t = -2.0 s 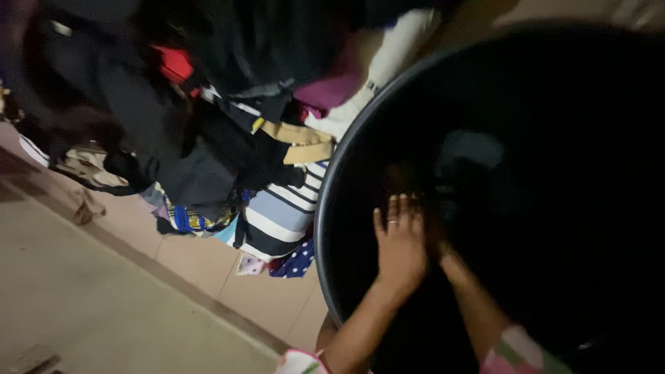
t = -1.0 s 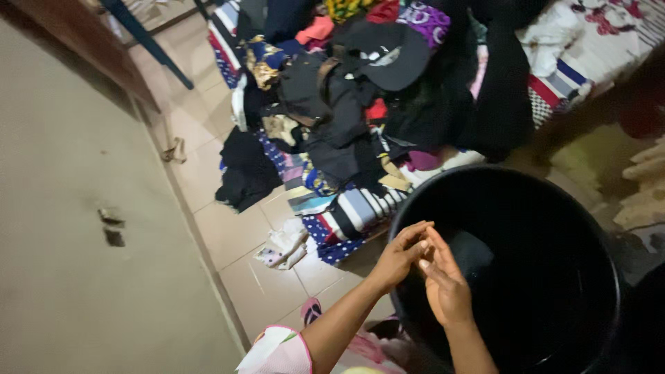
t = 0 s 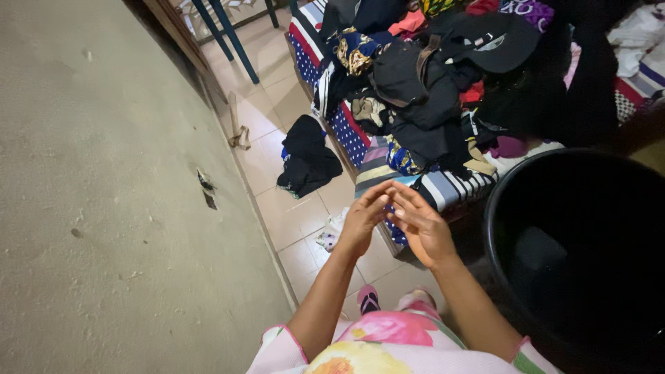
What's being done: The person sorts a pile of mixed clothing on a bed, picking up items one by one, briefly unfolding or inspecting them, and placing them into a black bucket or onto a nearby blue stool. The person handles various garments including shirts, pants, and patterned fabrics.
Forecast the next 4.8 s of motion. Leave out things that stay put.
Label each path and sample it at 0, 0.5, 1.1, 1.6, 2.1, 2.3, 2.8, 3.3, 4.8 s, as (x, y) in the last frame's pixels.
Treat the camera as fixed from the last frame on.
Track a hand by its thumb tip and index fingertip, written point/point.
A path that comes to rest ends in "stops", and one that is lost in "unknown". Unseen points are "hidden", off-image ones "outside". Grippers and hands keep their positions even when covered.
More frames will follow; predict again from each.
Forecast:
left hand: (385, 198)/(391, 184) (385, 175)/(392, 164) (420, 120)/(426, 113) (428, 101)/(434, 96) (417, 84)/(423, 80) (396, 72)/(402, 68) (350, 57)/(357, 55) (340, 44)/(346, 42) (415, 15)/(421, 20)
right hand: (401, 211)/(395, 185) (413, 187)/(403, 163) (454, 123)/(442, 113) (459, 103)/(448, 97) (444, 86)/(436, 83) (420, 75)/(413, 73) (370, 59)/(365, 59) (357, 45)/(354, 45) (432, 20)/(435, 8)

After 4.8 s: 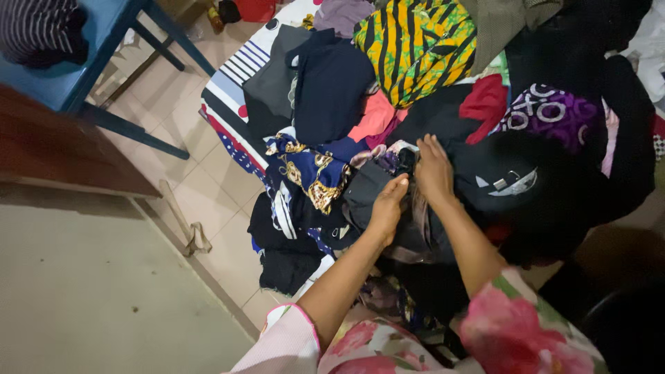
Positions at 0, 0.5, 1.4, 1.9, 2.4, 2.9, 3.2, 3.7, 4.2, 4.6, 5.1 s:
plain black cloth: (442, 112) (430, 115) (382, 192) (368, 207) (377, 216) (376, 220) (381, 223) (389, 207) (355, 226) (301, 244) (288, 247)
left hand: (404, 182)/(411, 175) (402, 184)/(411, 184) (334, 213)/(349, 199) (330, 247)/(335, 238) (332, 259)/(334, 246) (326, 263)/(330, 244) (307, 246)/(311, 241) (333, 219)/(324, 209) (310, 240)/(317, 235) (314, 226)/(319, 216) (300, 240)/(305, 227)
right hand: (422, 159)/(422, 140) (434, 135)/(434, 120) (375, 249)/(363, 218) (359, 278)/(353, 250) (377, 184)/(387, 155) (377, 183)/(386, 157) (416, 196)/(409, 179) (425, 204)/(435, 178) (343, 259)/(344, 233) (289, 307)/(281, 281) (275, 324)/(261, 298)

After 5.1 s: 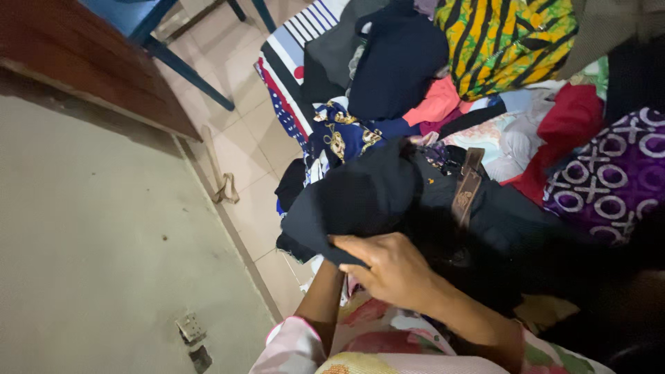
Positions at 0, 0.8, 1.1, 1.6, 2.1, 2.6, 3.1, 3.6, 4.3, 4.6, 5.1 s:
plain black cloth: (351, 203) (350, 255) (348, 289) (362, 311) (369, 304) (364, 299) (361, 302) (387, 330) (395, 270) (383, 267) (402, 252)
left hand: (351, 202)/(355, 192) (302, 230)/(308, 189) (262, 233)/(251, 210) (338, 294)/(337, 264) (319, 266)/(315, 248) (313, 305)/(316, 276) (307, 286)/(305, 261) (328, 304)/(325, 286) (350, 228)/(349, 213) (349, 192)/(348, 189) (309, 228)/(291, 218)
right hand: (345, 268)/(335, 240) (370, 267)/(354, 238) (358, 261)/(339, 236) (374, 278)/(348, 260) (478, 214)/(455, 210) (446, 238)/(417, 220) (394, 281)/(393, 251) (433, 303)/(460, 291) (392, 257)/(393, 236) (387, 275)/(384, 260) (396, 245)/(396, 228)

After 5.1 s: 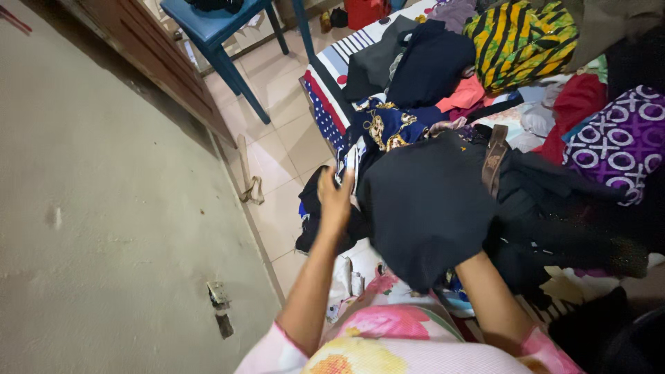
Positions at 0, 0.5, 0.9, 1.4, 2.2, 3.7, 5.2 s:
plain black cloth: (426, 211) (415, 193) (407, 196) (400, 201) (398, 228) (421, 230) (428, 240)
left hand: (351, 173)/(334, 168) (363, 187)/(397, 181) (369, 195)/(397, 194) (372, 194)/(397, 193) (388, 209)/(406, 213) (394, 192)/(389, 189) (405, 202)/(405, 190)
right hand: (422, 201)/(421, 191) (405, 205)/(409, 192) (415, 213)/(417, 194) (501, 170)/(500, 144) (424, 202)/(418, 185) (452, 209)/(434, 212) (446, 251)/(472, 204)

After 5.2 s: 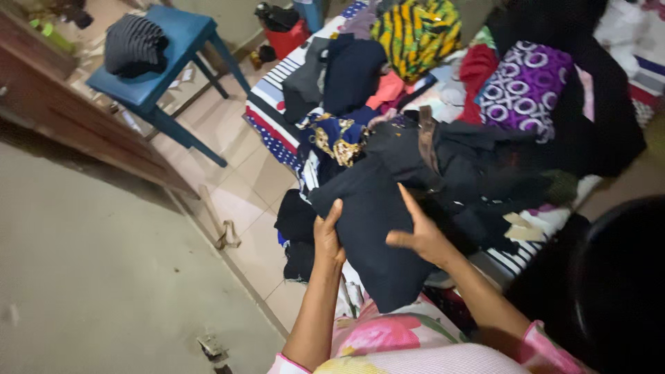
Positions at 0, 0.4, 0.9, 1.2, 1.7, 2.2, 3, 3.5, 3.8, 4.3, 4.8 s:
plain black cloth: (374, 231) (432, 263) (574, 338) (573, 356) (588, 348) outside outside (653, 333) stops
left hand: (340, 203)/(340, 192) (419, 226)/(420, 214) outside/(596, 352) outside/(598, 367) outside/(609, 351) (618, 364)/(610, 354) outside outside outside outside outside
right hand: (387, 235)/(400, 186) (467, 282)/(471, 234) outside/(659, 366) outside outside outside outside outside outside outside outside

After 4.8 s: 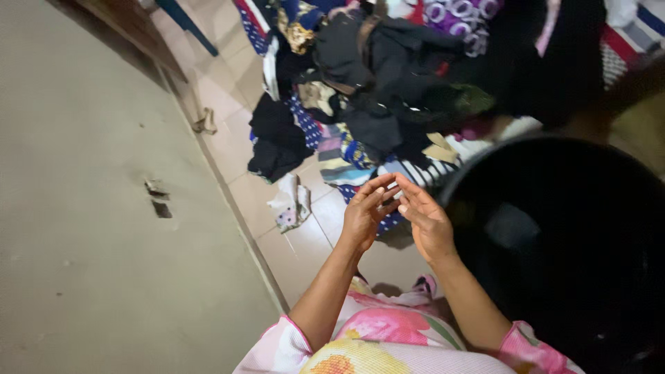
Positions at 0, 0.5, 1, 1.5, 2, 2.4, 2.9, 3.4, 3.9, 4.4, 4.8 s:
black garment with brown belt: (374, 57) (374, 57) (374, 57) (374, 57) (374, 57) (374, 57) (374, 57) (371, 62) (375, 63) outside (392, 8)
left hand: (381, 189)/(389, 176) (278, 154)/(287, 141) (219, 139)/(227, 126) (207, 75)/(216, 68) (213, 25)/(220, 18) outside outside (283, 7)/(292, 5) (293, 16)/(301, 15) (289, 21)/(296, 20) (282, 21)/(289, 20)
right hand: (402, 207)/(399, 178) (298, 159)/(294, 137) (235, 138)/(230, 121) (220, 68)/(218, 60) (226, 16)/(224, 9) outside (302, 3)/outside (331, 34)/(341, 3) (340, 35)/(353, 19) outside outside

